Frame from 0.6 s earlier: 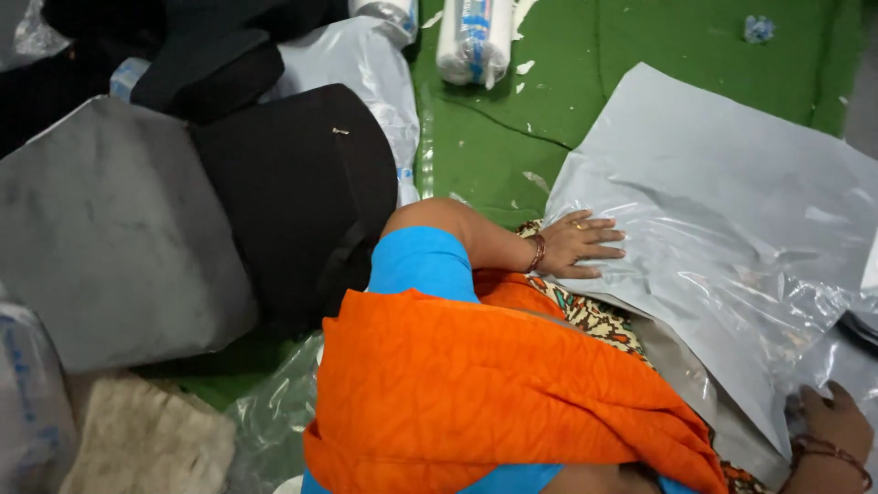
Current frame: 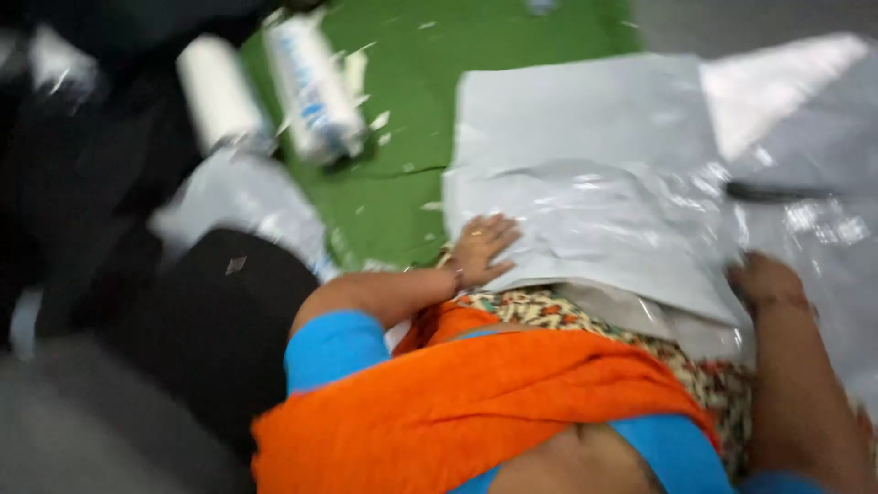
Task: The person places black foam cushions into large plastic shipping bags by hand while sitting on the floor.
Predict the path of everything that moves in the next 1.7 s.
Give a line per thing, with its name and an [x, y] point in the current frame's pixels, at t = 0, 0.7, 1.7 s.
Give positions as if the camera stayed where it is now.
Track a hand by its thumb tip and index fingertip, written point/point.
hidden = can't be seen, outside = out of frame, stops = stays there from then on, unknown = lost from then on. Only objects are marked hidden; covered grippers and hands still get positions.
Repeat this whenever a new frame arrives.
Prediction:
right hand: [729, 269]/[750, 259] [737, 268]/[758, 247] [718, 275]/[732, 254]

